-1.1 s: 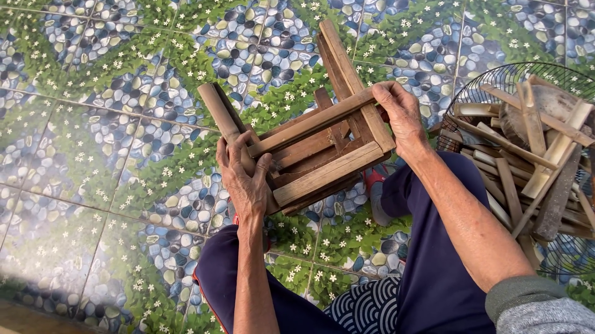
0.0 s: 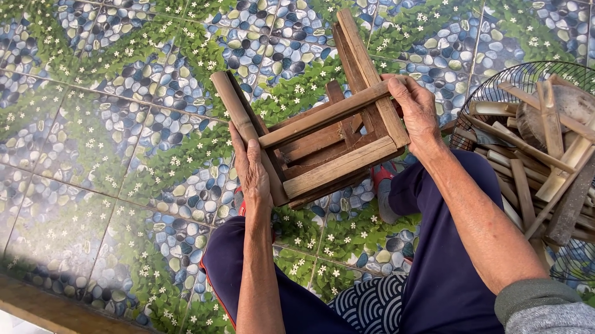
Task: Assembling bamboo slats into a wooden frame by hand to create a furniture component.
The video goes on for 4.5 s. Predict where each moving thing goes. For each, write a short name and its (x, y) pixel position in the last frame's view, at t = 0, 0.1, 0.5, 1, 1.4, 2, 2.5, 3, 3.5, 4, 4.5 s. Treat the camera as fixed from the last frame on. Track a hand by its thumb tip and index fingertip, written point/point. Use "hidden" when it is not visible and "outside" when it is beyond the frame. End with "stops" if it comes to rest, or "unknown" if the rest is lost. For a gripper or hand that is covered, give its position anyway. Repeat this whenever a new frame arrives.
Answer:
left hand: (252, 139)/(227, 121) (253, 139)/(228, 122) (249, 139)/(226, 121) (249, 139)/(225, 120) (249, 139)/(226, 119) (252, 139)/(228, 119) (252, 139)/(228, 120) (252, 139)/(227, 118) (251, 138)/(228, 119) (231, 137)/(232, 125) (236, 138)/(233, 126)
right hand: (387, 78)/(380, 77) (387, 78)/(380, 77) (388, 79)/(381, 78) (387, 81)/(380, 80) (389, 80)/(381, 78) (387, 79)/(379, 78) (387, 79)/(380, 80) (388, 80)/(380, 79) (391, 73)/(377, 74) (413, 88)/(405, 82) (383, 104)/(382, 96)

